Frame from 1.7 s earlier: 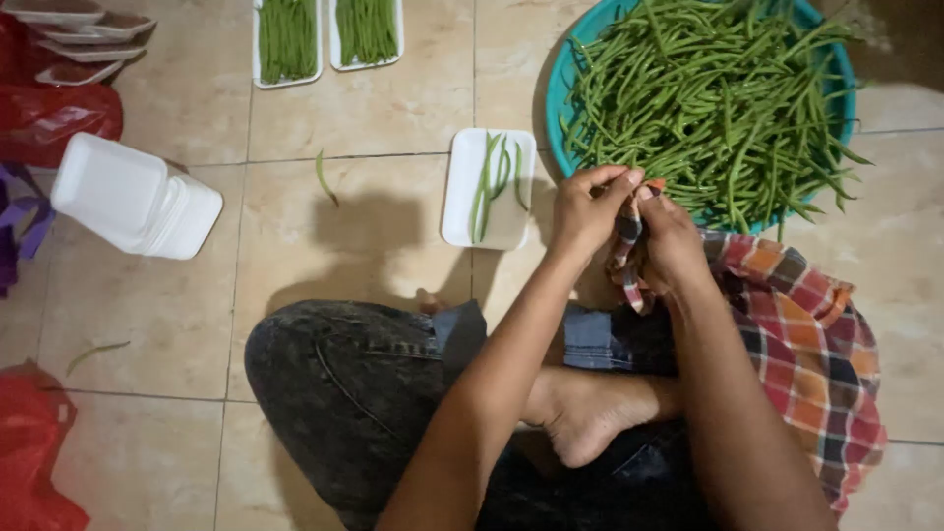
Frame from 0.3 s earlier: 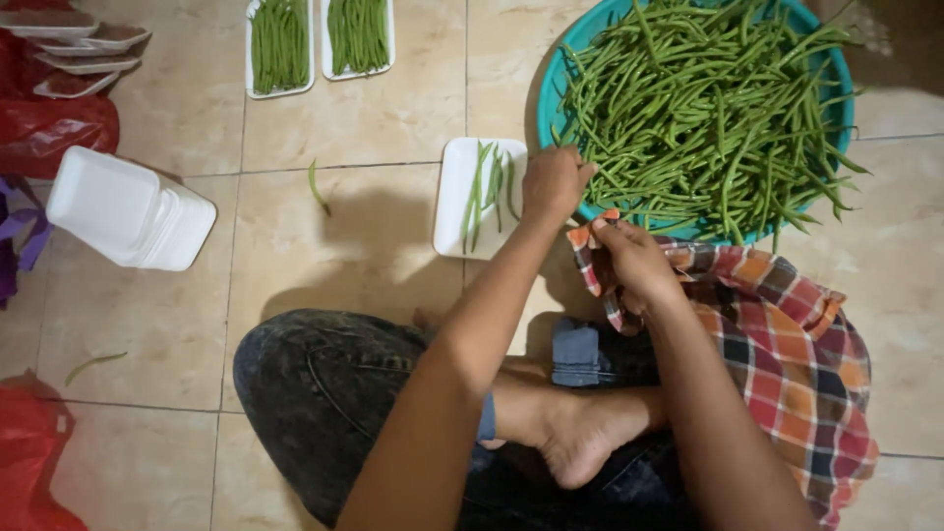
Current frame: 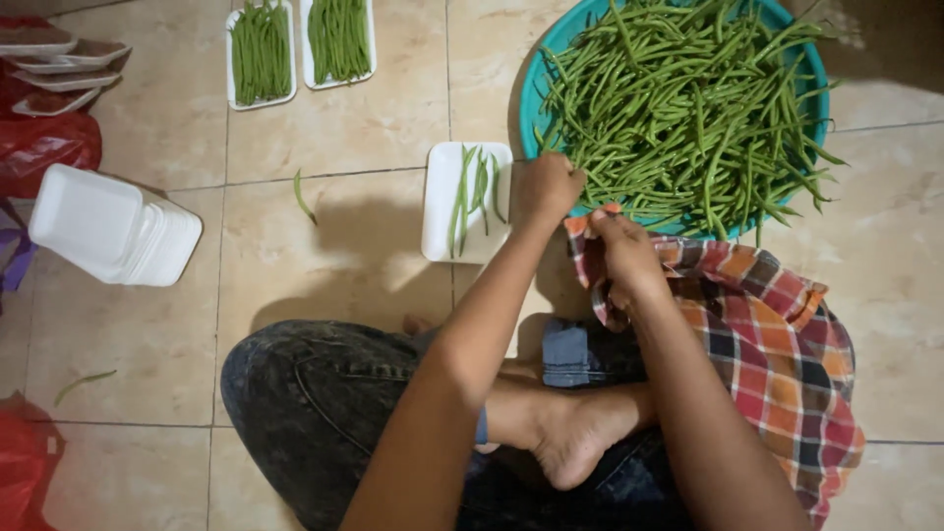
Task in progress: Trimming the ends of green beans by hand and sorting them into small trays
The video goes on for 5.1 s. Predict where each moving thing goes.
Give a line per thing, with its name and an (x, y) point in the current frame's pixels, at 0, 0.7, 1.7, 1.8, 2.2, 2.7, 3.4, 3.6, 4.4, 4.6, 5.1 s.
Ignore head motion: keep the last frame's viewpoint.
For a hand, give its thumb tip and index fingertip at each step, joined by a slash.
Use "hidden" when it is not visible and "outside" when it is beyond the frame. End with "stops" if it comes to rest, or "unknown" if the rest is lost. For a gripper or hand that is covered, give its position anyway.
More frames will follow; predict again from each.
green bean: hidden (626, 198) (630, 215) (617, 202) (601, 213) (624, 228) (563, 208) (591, 199) (471, 193) (474, 200) hidden
left hand: (586, 174)/(578, 177) (635, 193)/(627, 183) (613, 246)/(614, 229) (602, 224)/(605, 210) (602, 207)/(602, 202) (607, 246)/(610, 238) (580, 208)/(572, 190) (593, 210)/(582, 197) (483, 195)/(475, 192) (469, 211)/(467, 208) (476, 183)/(476, 186)
right hand: (600, 210)/(594, 230) (642, 184)/(627, 191) (733, 176)/(695, 156) (711, 174)/(670, 145) (608, 202)/(597, 210) (660, 179)/(652, 186) (682, 189)/(657, 186) (599, 200)/(584, 208) (576, 222)/(577, 244) (579, 217)/(579, 240) (607, 196)/(593, 216)

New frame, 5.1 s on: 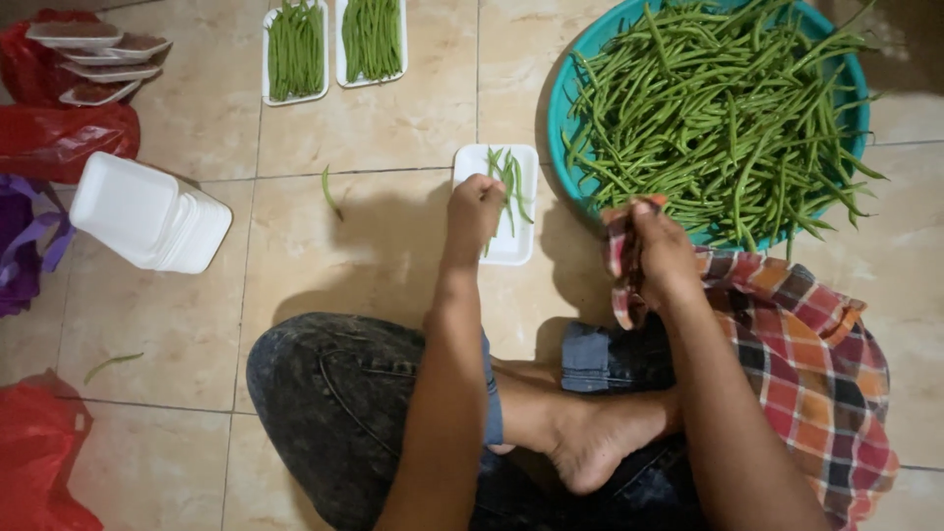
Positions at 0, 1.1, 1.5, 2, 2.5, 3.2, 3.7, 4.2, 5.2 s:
green bean: hidden (652, 240) (636, 227) (631, 215) (629, 243) (487, 203) hidden hidden hidden
left hand: (502, 186)/(502, 189) (629, 256)/(632, 241) (611, 213)/(627, 208) (627, 234)/(619, 223) (630, 250)/(633, 245) (486, 211)/(484, 207) (517, 185)/(516, 185) (601, 205)/(598, 205) (638, 241)/(644, 240)
right hand: (636, 202)/(621, 222) (724, 190)/(701, 187) (634, 207)/(614, 216) (638, 190)/(635, 209) (632, 191)/(630, 208) (701, 197)/(695, 194) (695, 199)/(686, 195) (721, 196)/(706, 190) (662, 192)/(647, 197)

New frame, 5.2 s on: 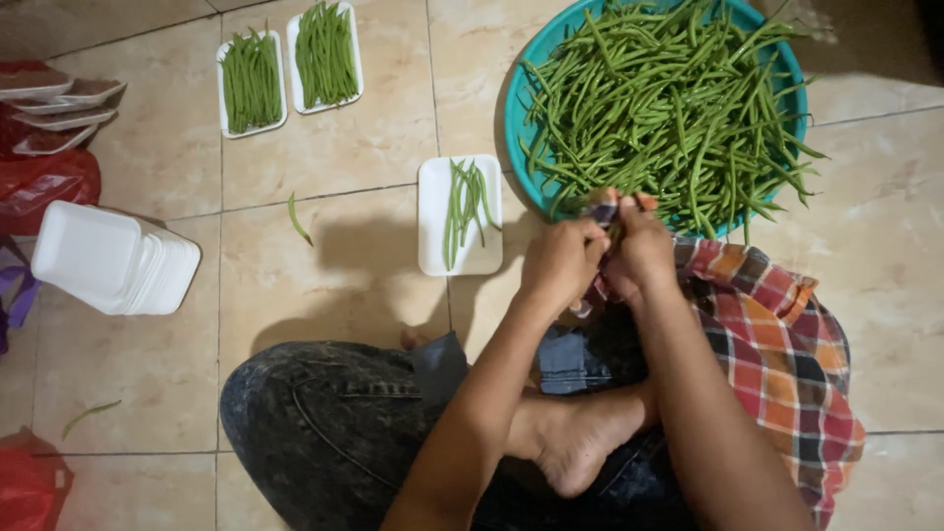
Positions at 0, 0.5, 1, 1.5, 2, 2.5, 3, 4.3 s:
green bean: (611, 239) (606, 191) (584, 220) (617, 234) (598, 244) (589, 249) (587, 224) (475, 155)
left hand: (604, 240)/(610, 239) (573, 226)/(585, 216) (586, 230)/(584, 229) (601, 257)/(596, 262) (554, 227)/(569, 210) (587, 234)/(586, 225) (585, 236)/(579, 232) (490, 214)/(480, 200)
right hand: (624, 190)/(611, 195) (634, 196)/(629, 178) (593, 203)/(583, 205) (652, 186)/(635, 193) (602, 205)/(583, 216) (599, 203)/(599, 197) (603, 197)/(604, 188) (675, 183)/(674, 195)

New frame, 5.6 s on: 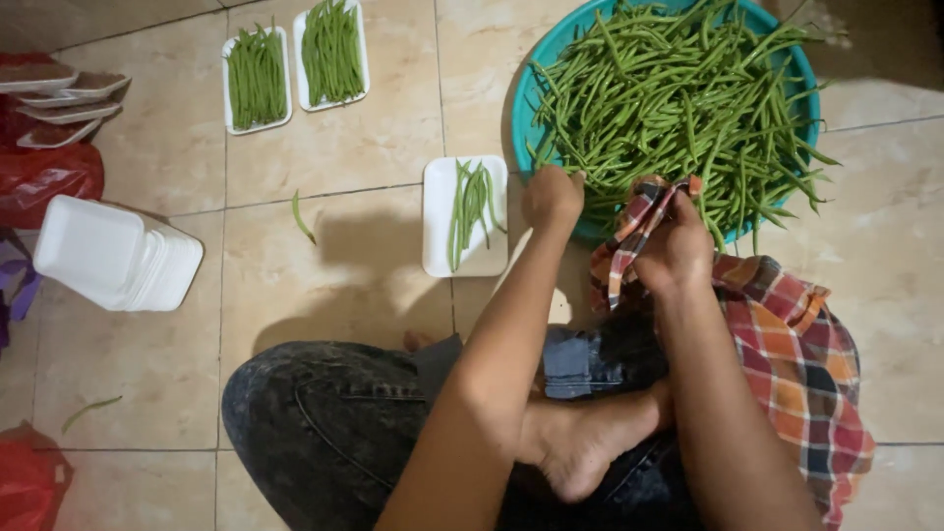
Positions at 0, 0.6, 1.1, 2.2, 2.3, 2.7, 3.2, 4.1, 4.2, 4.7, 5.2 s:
green bean: hidden (605, 143) hidden (689, 267) (667, 228) (666, 238) (666, 248) (620, 279) (618, 278) (456, 119) (471, 168)
left hand: (585, 176)/(567, 191) (615, 147)/(606, 157) (628, 210)/(635, 200) (641, 303)/(647, 302) (609, 268)/(623, 265) (584, 225)/(590, 223) (592, 268)/(608, 278) (623, 180)/(622, 178) (614, 173)/(617, 177) (426, 87)/(442, 84) (467, 166)/(474, 162)
right hand: (673, 183)/(655, 190) (690, 188)/(673, 186) (642, 187)/(623, 186) (718, 192)/(713, 195) (711, 176)/(702, 176) (605, 204)/(591, 203) (711, 180)/(716, 185) (622, 202)/(612, 210) (613, 205)/(604, 214) (580, 220)/(574, 236) (598, 213)/(592, 228)

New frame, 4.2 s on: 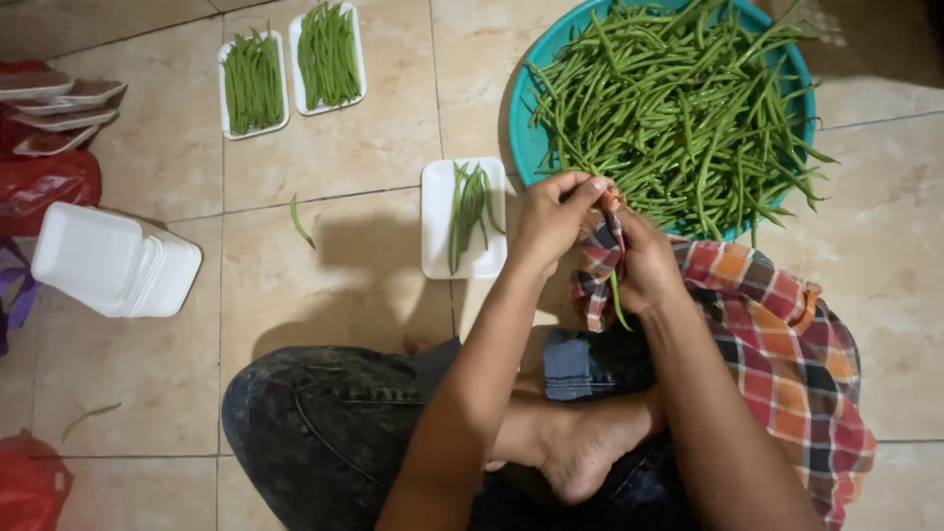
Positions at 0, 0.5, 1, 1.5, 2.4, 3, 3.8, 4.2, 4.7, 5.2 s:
green bean: (615, 280) (452, 125) (468, 172) hidden hidden hidden hidden hidden hidden hidden
green bean: hidden hidden hidden hidden (618, 211) (644, 252) (610, 195) (612, 242) (623, 317) (587, 295)
left hand: (608, 176)/(612, 181) (421, 93)/(437, 91) (465, 170)/(471, 166) (490, 177)/(482, 169) (609, 215)/(608, 210) (643, 269)/(634, 268) (584, 242)/(595, 243) (599, 259)/(601, 266) (569, 281)/(578, 277) (571, 230)/(557, 194)
right hand: (609, 208)/(600, 217) (576, 224)/(571, 239) (594, 216)/(588, 231) (586, 215)/(582, 230) (623, 208)/(611, 210) (671, 192)/(656, 193) (633, 184)/(584, 186) (641, 190)/(624, 195) (695, 169)/(685, 171) (580, 247)/(581, 240)

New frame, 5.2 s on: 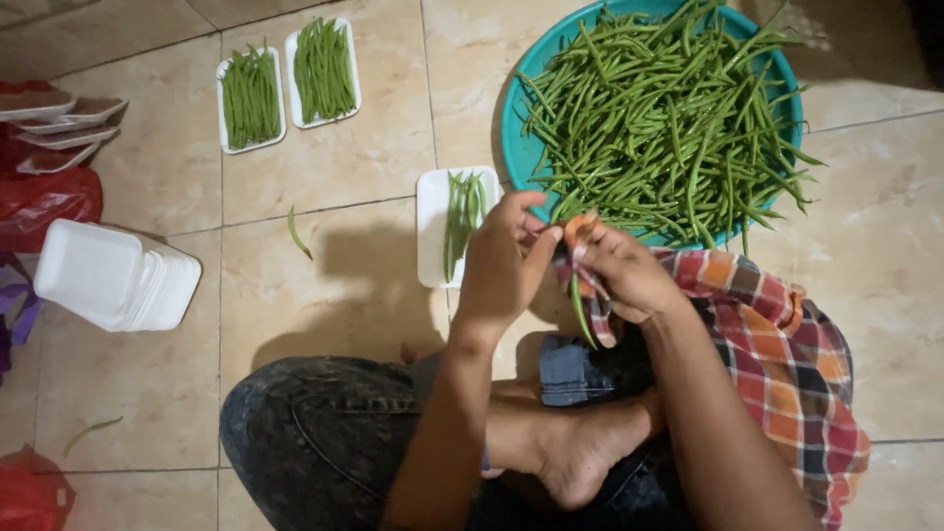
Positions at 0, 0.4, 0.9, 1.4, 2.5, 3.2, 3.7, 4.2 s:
green bean: (578, 298) (588, 237) (618, 248) (529, 191) hidden hidden hidden hidden
green bean: hidden hidden hidden hidden hidden (605, 221) (616, 249) (619, 289)
left hand: (560, 234)/(545, 198) (587, 247)/(579, 252) (606, 270)/(592, 279) (507, 225)/(508, 234) (524, 225)/(520, 224) (598, 220)/(602, 221) (615, 249)/(614, 257) (568, 311)/(560, 319)
right hand: (570, 250)/(571, 243) (597, 206)/(599, 211) (645, 199)/(639, 200) (676, 183)/(669, 197) (672, 190)/(666, 194) (636, 209)/(618, 209) (633, 194)/(627, 198) (705, 185)/(704, 195)

